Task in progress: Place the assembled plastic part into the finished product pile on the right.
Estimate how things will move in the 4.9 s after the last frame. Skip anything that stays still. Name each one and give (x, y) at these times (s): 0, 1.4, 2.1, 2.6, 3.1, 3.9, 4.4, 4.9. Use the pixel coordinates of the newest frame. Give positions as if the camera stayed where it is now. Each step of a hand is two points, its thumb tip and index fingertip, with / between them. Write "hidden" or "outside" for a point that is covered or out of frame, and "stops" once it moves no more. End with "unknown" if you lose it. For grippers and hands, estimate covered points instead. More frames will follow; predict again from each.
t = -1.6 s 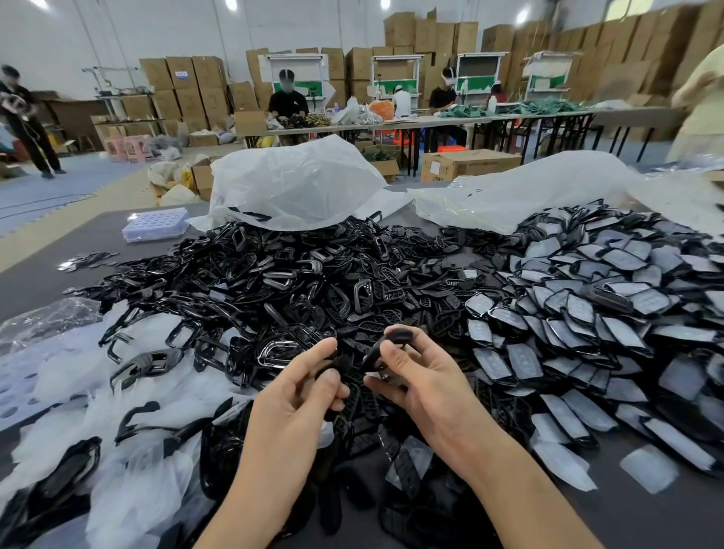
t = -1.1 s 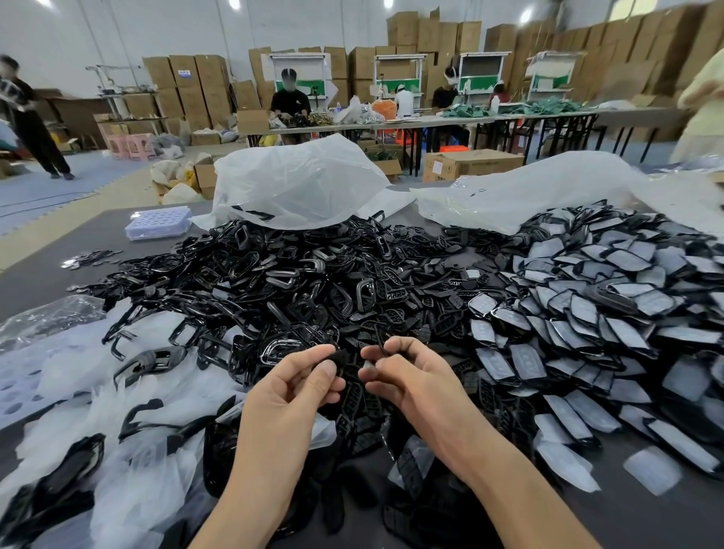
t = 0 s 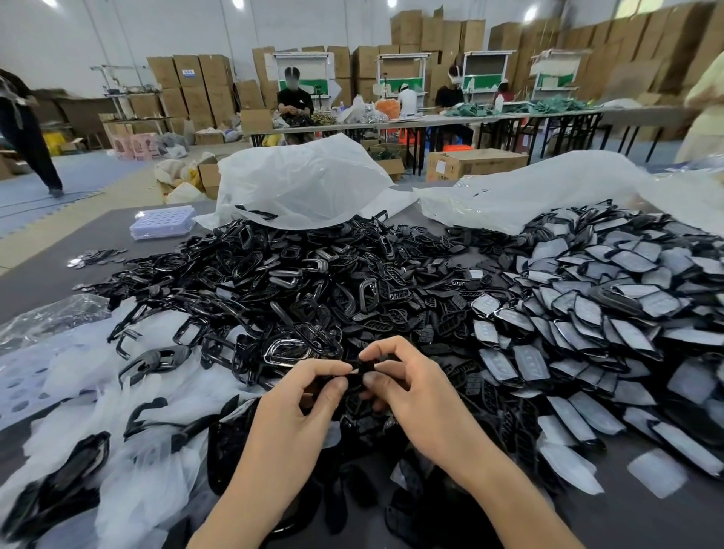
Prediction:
black plastic buckle frame: (369, 366) (378, 347) (369, 348) (374, 362) (359, 366) (361, 369) (364, 373) (376, 374)
black plastic insert: (353, 369) (370, 346) (361, 347) hidden hidden hidden hidden hidden
translucent plastic cover: hidden (315, 378) (333, 366) (355, 381) (344, 371) (350, 367) (353, 373) (365, 372)
left hand: (342, 382)/(357, 372) (314, 369)/(326, 375) (314, 364)/(324, 360) (337, 372)/(340, 371) (331, 365)/(328, 351) (332, 372)/(328, 351) (346, 376)/(340, 383) (338, 379)/(355, 370)
right hand: (363, 373)/(358, 359) (377, 350)/(376, 345) (372, 349)/(369, 342) (364, 366)/(360, 351) (352, 369)/(347, 356) (359, 366)/(354, 352) (352, 373)/(342, 362) (355, 372)/(352, 358)

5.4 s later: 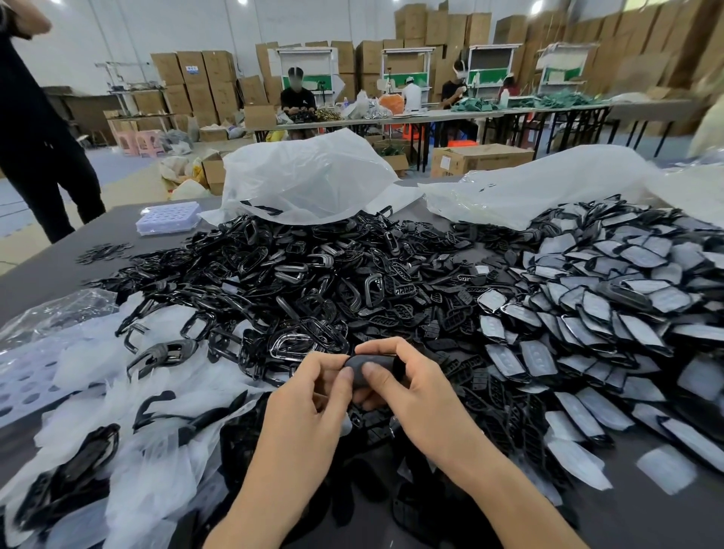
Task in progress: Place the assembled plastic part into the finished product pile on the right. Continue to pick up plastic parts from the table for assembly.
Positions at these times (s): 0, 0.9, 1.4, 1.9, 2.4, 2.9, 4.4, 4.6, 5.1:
black plastic buckle frame: (376, 369) (374, 368) (382, 380) (394, 376) (393, 379) (367, 360) hidden hidden hidden
translucent plastic cover: (368, 369) (367, 369) (374, 382) (391, 376) (390, 380) (360, 362) hidden hidden hidden
black plastic buckle frame: hidden hidden hidden hidden hidden hidden hidden (384, 368) (408, 353)
left hand: (352, 374)/(361, 374) (356, 372)/(365, 370) (352, 377)/(374, 365) (374, 401)/(397, 379) (363, 381)/(378, 360) (343, 366)/(348, 370) (342, 403)/(326, 378) (341, 390)/(333, 382) (344, 376)/(339, 385)
right hand: (364, 365)/(352, 353) (363, 357)/(362, 352) (359, 373)/(365, 371) (380, 354)/(399, 364) (373, 359)/(391, 366) (369, 355)/(359, 342) (373, 384)/(376, 342) (376, 378)/(370, 354) (386, 357)/(382, 349)

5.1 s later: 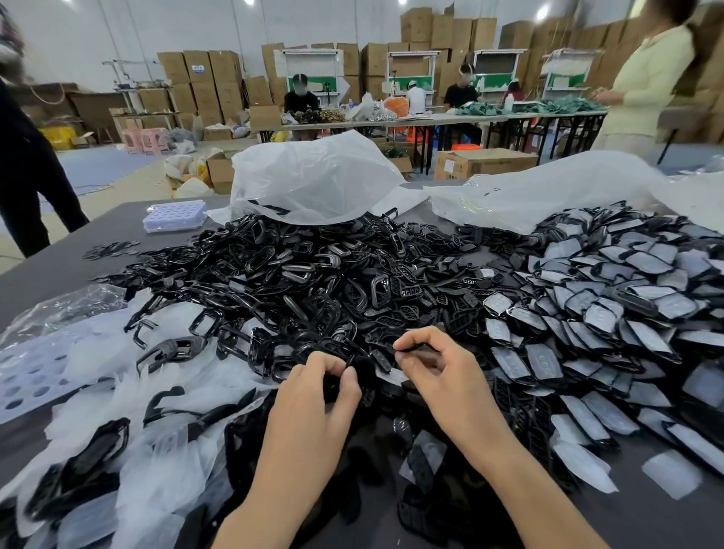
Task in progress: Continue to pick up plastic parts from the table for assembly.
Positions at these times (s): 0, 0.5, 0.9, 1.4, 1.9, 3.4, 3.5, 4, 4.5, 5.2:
black plastic buckle frame: (416, 353) (401, 343) (426, 359) (416, 337) (379, 354) (362, 361) (361, 362) (368, 367) (407, 337) (386, 343)
black plastic insert: (333, 383) (332, 348) (346, 360) (342, 342) (354, 362) (351, 359) (352, 360) (362, 367) (400, 335) (382, 340)
translucent plastic cover: hidden (342, 414) (342, 414) (342, 414) (342, 414) (342, 414) (342, 414) (342, 414) (345, 394) (361, 374)
left hand: (353, 374)/(348, 384) (331, 355)/(338, 352) (353, 369)/(357, 357) (334, 349)/(346, 347) (364, 377)/(357, 378) (330, 350)/(334, 353) (334, 352)/(338, 357) (349, 366)/(351, 353) (347, 384)/(346, 398) (368, 367)/(363, 349)
right hand: (394, 356)/(391, 348) (407, 346)/(400, 335) (428, 326)/(421, 312) (428, 328)/(405, 317) (389, 345)/(364, 334) (368, 362)/(348, 350) (364, 361)/(344, 354) (366, 367)/(351, 351) (408, 336)/(399, 326) (389, 343)/(372, 336)

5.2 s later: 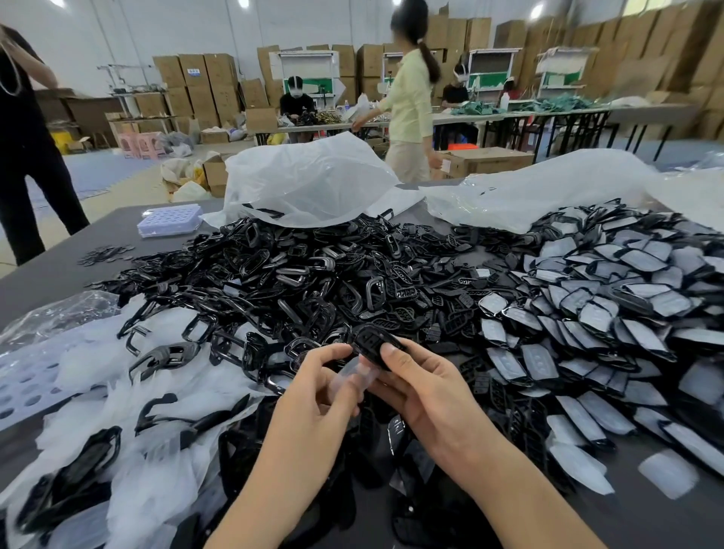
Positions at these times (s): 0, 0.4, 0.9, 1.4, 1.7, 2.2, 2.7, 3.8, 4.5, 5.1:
black plastic buckle frame: (379, 346) (376, 351) (398, 340) (370, 357) (361, 361) (368, 364) (371, 368) (404, 372) (356, 380) hidden
black plastic insert: (374, 344) (372, 349) (392, 337) hidden hidden hidden hidden hidden hidden hidden
translucent plastic cover: (352, 379) (358, 374) (363, 381) (355, 370) (351, 370) (357, 366) (365, 368) (401, 373) (352, 380) hidden
left hand: (361, 372)/(356, 353) (368, 376)/(361, 377) (353, 369)/(362, 353) (342, 363)/(343, 369) (337, 361)/(344, 353) (337, 366)/(354, 361) (349, 372)/(367, 360) (400, 430)/(429, 399) (331, 364)/(347, 356) (353, 406)/(350, 383)
right hand: (382, 346)/(364, 340) (379, 345)/(357, 339) (402, 340)/(393, 327) (358, 364)/(364, 355) (362, 364)/(357, 354) (364, 363)/(360, 350) (367, 358)/(361, 352) (390, 355)/(421, 367) (359, 374)/(346, 368) (478, 316)/(496, 284)

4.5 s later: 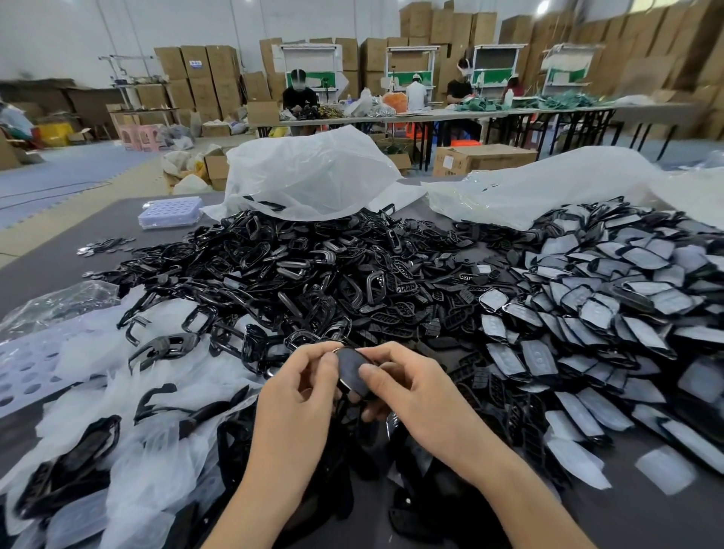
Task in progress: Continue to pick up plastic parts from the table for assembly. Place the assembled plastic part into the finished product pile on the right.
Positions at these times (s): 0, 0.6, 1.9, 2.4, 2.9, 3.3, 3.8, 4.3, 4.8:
black plastic buckle frame: hidden hidden (381, 333) (403, 334) (392, 337) (386, 338) (372, 357) (365, 367) (367, 364)
left hand: (332, 355)/(348, 348) (353, 398)/(351, 375) (359, 375)/(359, 355) (380, 429)/(376, 401) (352, 367)/(358, 349) (341, 364)/(352, 343) (352, 365)/(352, 357) (353, 369)/(360, 355) (351, 368)/(357, 349)
right hand: (360, 366)/(347, 360) (479, 311)/(498, 279) (397, 337)/(383, 333) (422, 323)/(415, 314) (411, 334)/(403, 321) (404, 339)/(394, 324) (374, 350)/(358, 341) (371, 356)/(353, 347) (364, 365)/(355, 355)

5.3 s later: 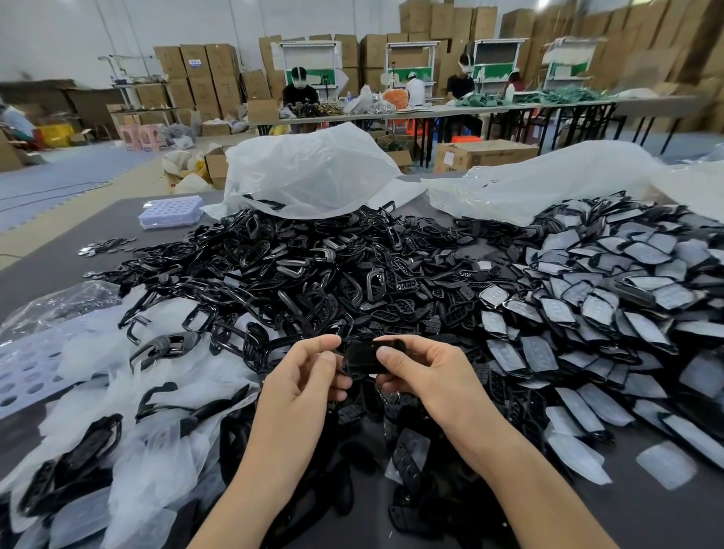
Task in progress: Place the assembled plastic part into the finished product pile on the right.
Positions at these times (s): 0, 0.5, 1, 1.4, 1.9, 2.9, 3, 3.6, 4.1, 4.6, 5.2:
black plastic buckle frame: (374, 355) (372, 361) (411, 326) (407, 324) (384, 331) (381, 354) (381, 356) (361, 354) (372, 358) (375, 369) (382, 364)
black plastic insert: (364, 355) (365, 361) (405, 324) (402, 320) (381, 328) hidden hidden hidden hidden hidden hidden
translucent plastic cover: (407, 455) (407, 455) (415, 452) (377, 385) (367, 364) (367, 371) (366, 370) (356, 360) (364, 361) (367, 370) (375, 364)
left hand: (329, 354)/(344, 341) (350, 367)/(356, 357) (422, 436)/(404, 409) (369, 371)/(369, 373) (373, 363)/(375, 362) (353, 362)/(356, 364) (352, 362)/(354, 364) (343, 354)/(352, 362) (350, 360)/(360, 356) (351, 369)/(370, 333) (352, 366)/(369, 360)
right hand: (376, 348)/(369, 337) (368, 361)/(364, 349) (418, 322)/(418, 318) (409, 326)/(410, 321) (391, 333)/(384, 328) (370, 355)/(375, 351) (366, 356)/(372, 350) (369, 352)/(360, 349) (371, 349)/(369, 351) (359, 359)/(379, 361) (366, 359)/(359, 352)

